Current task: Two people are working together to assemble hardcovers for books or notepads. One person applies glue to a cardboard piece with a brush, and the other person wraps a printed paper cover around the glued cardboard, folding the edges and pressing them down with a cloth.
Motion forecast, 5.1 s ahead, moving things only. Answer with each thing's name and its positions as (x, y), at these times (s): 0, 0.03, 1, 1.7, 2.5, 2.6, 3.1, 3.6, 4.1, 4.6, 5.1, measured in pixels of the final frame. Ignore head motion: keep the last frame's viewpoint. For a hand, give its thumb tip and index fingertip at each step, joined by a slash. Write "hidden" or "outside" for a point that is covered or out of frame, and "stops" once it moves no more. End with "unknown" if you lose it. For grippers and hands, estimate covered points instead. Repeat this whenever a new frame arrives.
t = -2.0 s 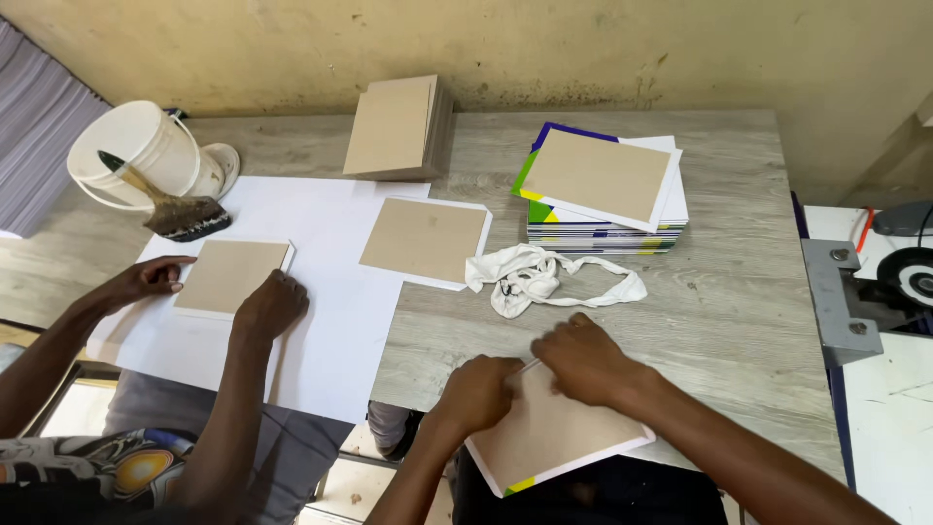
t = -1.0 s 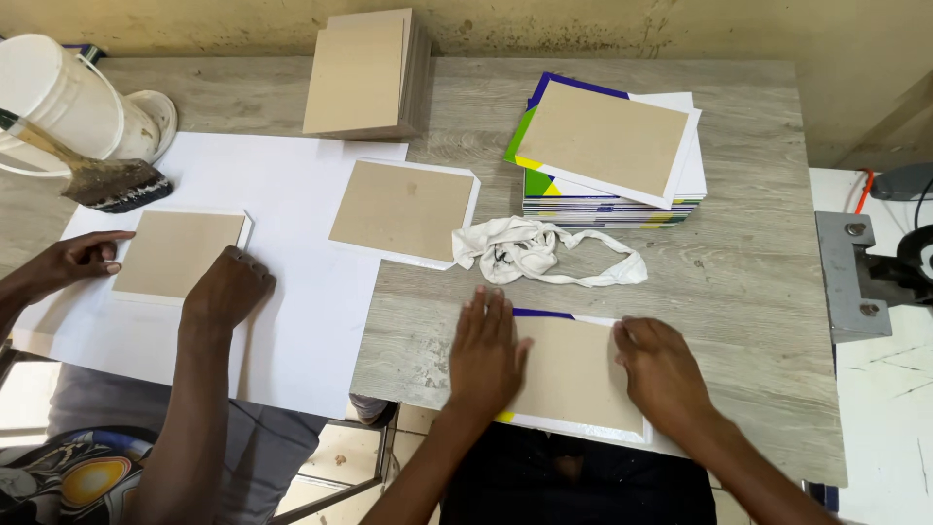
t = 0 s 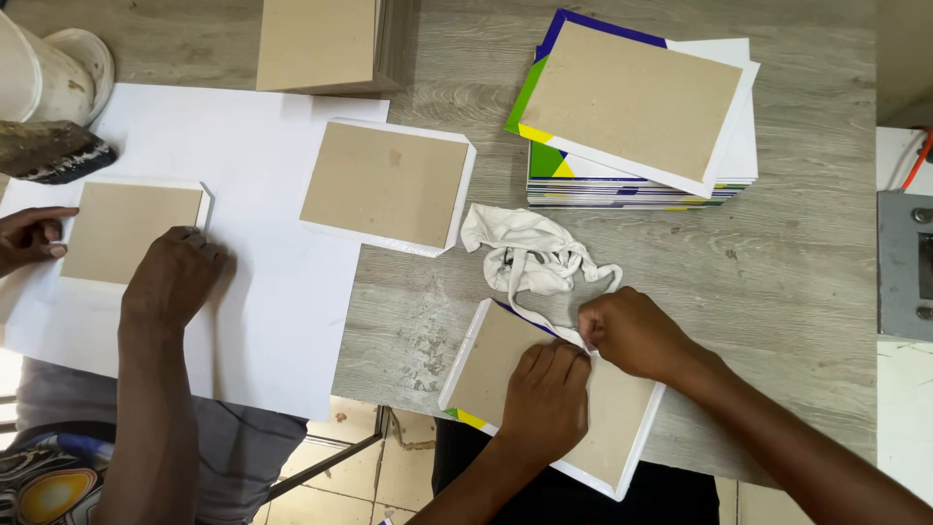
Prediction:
cardboard panel wrapped in printed cover paper: (554, 397) (555, 398) (546, 395) (540, 394) (547, 399) (548, 401) (553, 407) (545, 414) (557, 466) (540, 479) (544, 483)
white cloth rag: (532, 262) (533, 263) (529, 262) (518, 258) (492, 234) (497, 237) (556, 267) (566, 275) stops
left hand: (574, 378)/(586, 367) (575, 379)/(585, 367) (568, 382)/(539, 330) (551, 367)/(518, 329) (537, 359)/(516, 333) (536, 361)/(516, 336) (502, 374)/(491, 348) (514, 442)/(517, 433) (506, 472)/(511, 453) (474, 484)/(463, 437) (472, 505)/(458, 447)
right hand: (608, 338)/(596, 354) (607, 337)/(595, 354) (606, 339)/(588, 346) (556, 315)/(555, 324) (514, 298)/(509, 312) (549, 320)/(538, 329) (711, 297)/(697, 292) (550, 339)/(558, 364) (569, 431)/(549, 449) (619, 435)/(575, 432) (621, 451)/(599, 446)

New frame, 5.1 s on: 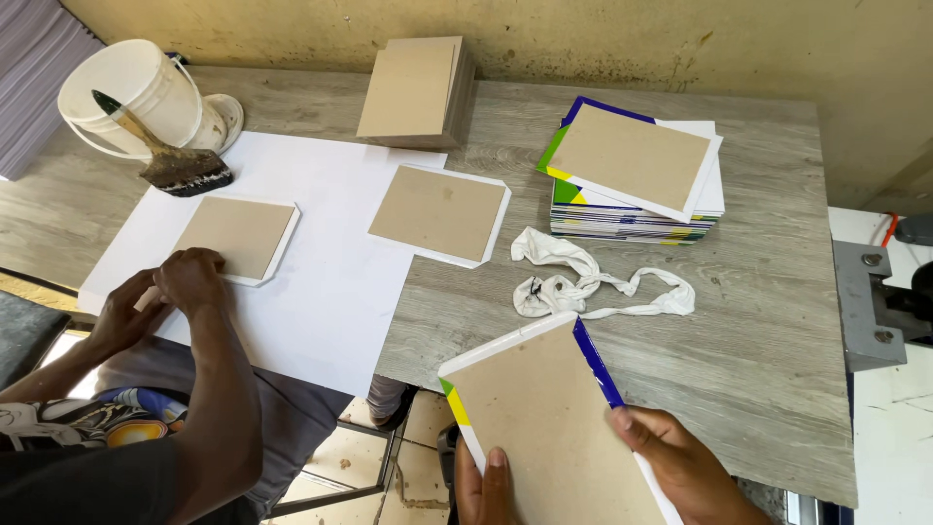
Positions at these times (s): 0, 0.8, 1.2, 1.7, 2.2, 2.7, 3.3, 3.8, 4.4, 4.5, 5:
cardboard panel wrapped in printed cover paper: (557, 442) (652, 484) (658, 503) (675, 506) (688, 495) (709, 493) (649, 450) (584, 439) (541, 493) (547, 502) (522, 498)
left hand: (496, 453)/(485, 416) (592, 421)/(598, 385) (611, 423)/(615, 441) (602, 417)/(602, 432) (617, 411)/(612, 429) (615, 407)/(605, 433) (510, 436)/(578, 425) (556, 418)/(571, 412) (567, 439)/(565, 443) (566, 439)/(558, 450) (544, 411)/(552, 429)
right hand: (622, 408)/(604, 419) (621, 419)/(637, 440) (621, 429)/(635, 453) (616, 422)/(626, 449) (618, 419)/(630, 443) (625, 426)/(630, 445) (691, 362)/(685, 385) (611, 430)/(587, 382) (591, 428)/(592, 435) (580, 430)/(584, 436) (560, 458)/(547, 419)

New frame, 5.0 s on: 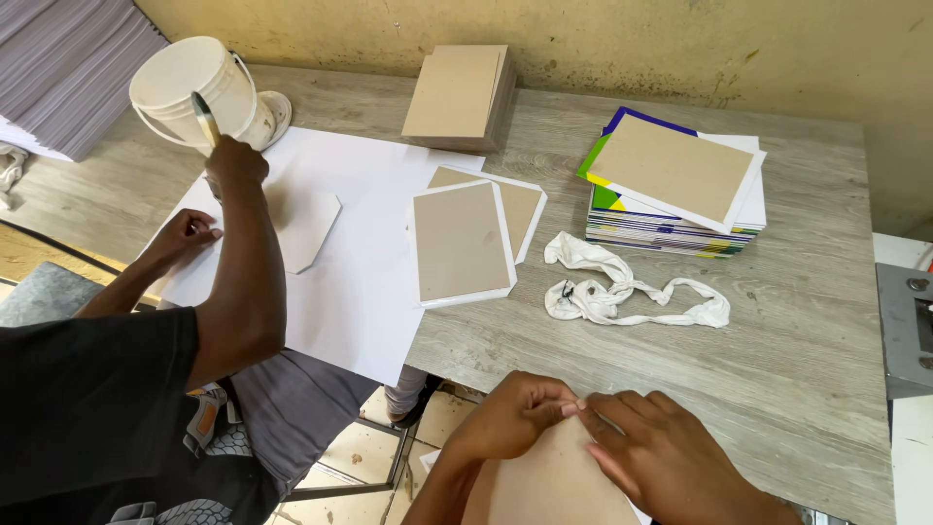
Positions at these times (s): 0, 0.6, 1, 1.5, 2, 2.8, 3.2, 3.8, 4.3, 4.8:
cardboard panel wrapped in printed cover paper: (551, 484) (589, 398) (597, 426) (579, 406) (555, 415) (559, 401) (556, 414) (556, 414) (560, 413) (561, 408)
white cloth rag: (614, 287) (614, 287) (614, 287) (614, 287) (614, 287) (622, 315) (590, 299) (581, 297) (705, 340) (726, 304)
left hand: (577, 401)/(584, 419) (529, 323)/(536, 340) (557, 329)/(548, 355) (557, 333)/(558, 313) (586, 359)/(587, 329) (559, 359)/(571, 349) (554, 358)/(565, 349) (552, 359)/(564, 351) (459, 388)/(460, 378) (478, 405)/(474, 435)
right hand: (589, 449)/(579, 410) (704, 358)/(650, 352) (670, 359)/(655, 376) (635, 338)/(620, 325) (594, 378)/(605, 353) (623, 359)/(622, 371) (581, 339)/(586, 341) (573, 332)/(581, 335) (714, 342)/(699, 352) (641, 349)/(633, 323)

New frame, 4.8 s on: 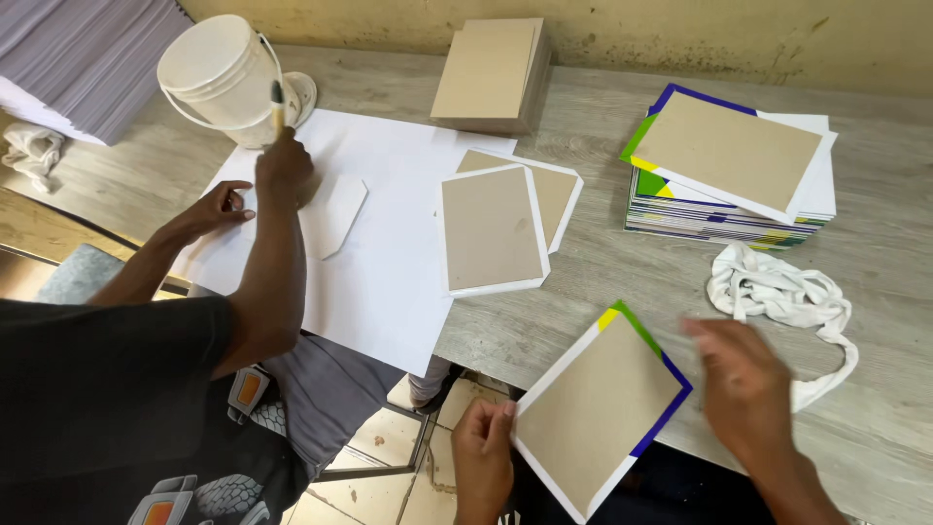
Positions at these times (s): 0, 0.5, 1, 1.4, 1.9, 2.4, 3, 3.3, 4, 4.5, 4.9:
cardboard panel wrapped in printed cover paper: (598, 408) (681, 489) (695, 505) (687, 515) (695, 522) outside outside outside (674, 514) (636, 491) (657, 512)
left hand: (511, 403)/(507, 433) (602, 411)/(600, 434) (628, 415)/(622, 436) (623, 432)/(622, 447) (629, 435)/(628, 471) (651, 458)/(651, 454) (619, 449)/(607, 467) (616, 455)/(607, 477) (541, 422)/(627, 449) (574, 435)/(581, 438) (651, 467)/(644, 468)
right hand: (692, 353)/(683, 324) (611, 424)/(617, 442) (630, 431)/(636, 447) (636, 445)/(634, 453) (645, 461)/(651, 482) (654, 456)/(651, 475) (637, 470)/(639, 482) (633, 472)/(634, 482) (696, 446)/(689, 461) (736, 440)/(710, 444) (697, 468)/(664, 431)

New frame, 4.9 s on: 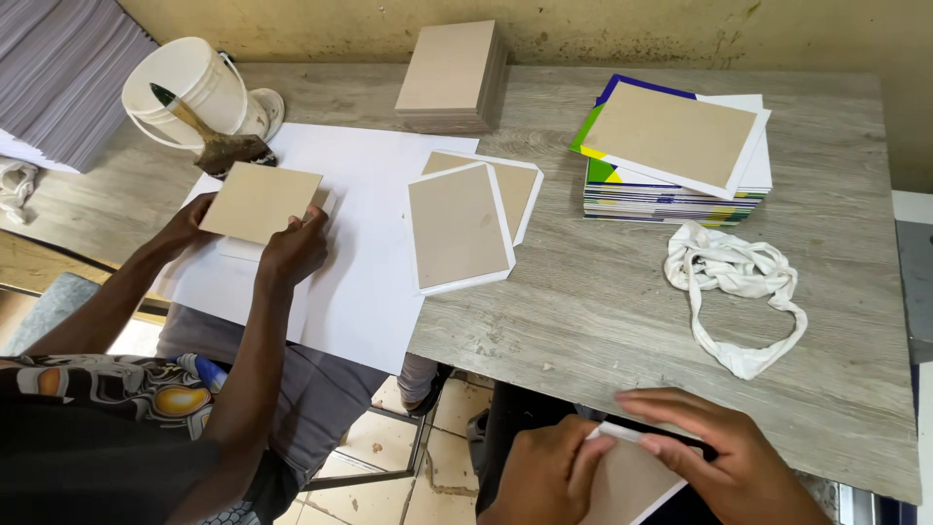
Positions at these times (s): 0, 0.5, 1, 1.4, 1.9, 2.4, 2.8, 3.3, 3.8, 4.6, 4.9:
cardboard panel wrapped in printed cover paper: (620, 484) (643, 500) (635, 506) (631, 485) (627, 502) (598, 458) (624, 494) (611, 349) (618, 350) (567, 357) (565, 356)
white cloth rag: (732, 279) (732, 279) (732, 279) (732, 279) (732, 279) (732, 279) (732, 279) (732, 279) (732, 279) (735, 268) (630, 276)
left hand: (605, 439)/(601, 441) (643, 457)/(643, 449) (643, 442)/(609, 463) (604, 403)/(578, 438) (608, 422)/(588, 453) (529, 382)/(523, 420) (570, 426)/(586, 443) (576, 285)/(586, 268) (623, 303)/(631, 270) (592, 337)/(617, 308) (588, 326)/(601, 316)
right hand: (650, 437)/(621, 405) (654, 453)/(662, 459) (670, 468)/(660, 458) (690, 437)/(669, 400) (620, 423)/(626, 435) (697, 398)/(673, 436) (685, 447)/(662, 443) (665, 278)/(659, 271) (633, 304)/(649, 277) (719, 309)/(735, 270) (602, 293)/(601, 286)

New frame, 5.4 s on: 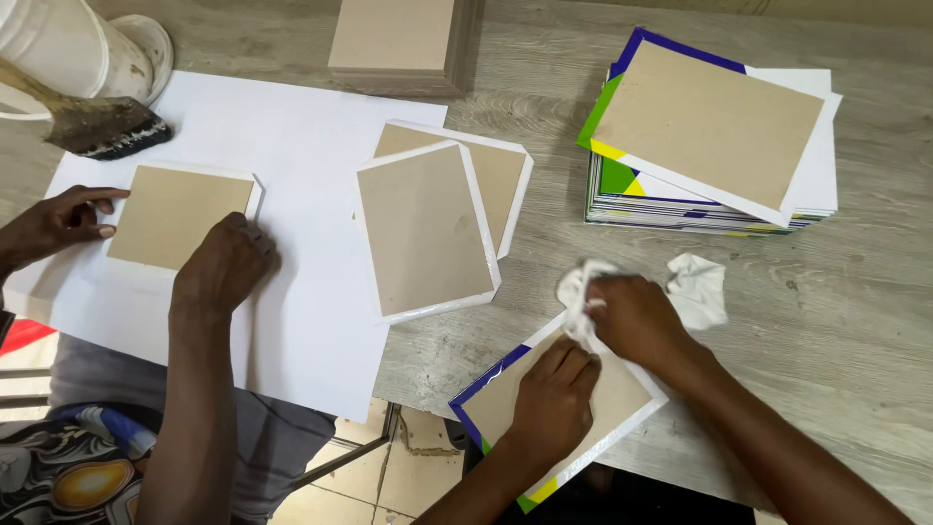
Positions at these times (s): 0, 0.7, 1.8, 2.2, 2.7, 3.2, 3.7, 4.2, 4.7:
cardboard panel wrapped in printed cover paper: (557, 405) (557, 414) (552, 393) (554, 384) (569, 392) (636, 284) (721, 146) stops
white cloth rag: (634, 295) (631, 303) (690, 409) (793, 350) stops
left hand: (575, 376)/(597, 361) (573, 387)/(594, 359) (533, 391)/(553, 355) (493, 474)/(544, 484) (515, 472)/(530, 463) (463, 431)/(493, 435) (373, 353)/(374, 331) (409, 355)/(389, 330) (409, 357)/(389, 333)
right hand: (601, 316)/(598, 319) (572, 304)/(583, 310) (680, 430)/(676, 435) (841, 371)/(854, 346) (682, 441)/(679, 491) outside (502, 179)/(508, 167) (493, 132)/(511, 141) (510, 155)/(512, 149)

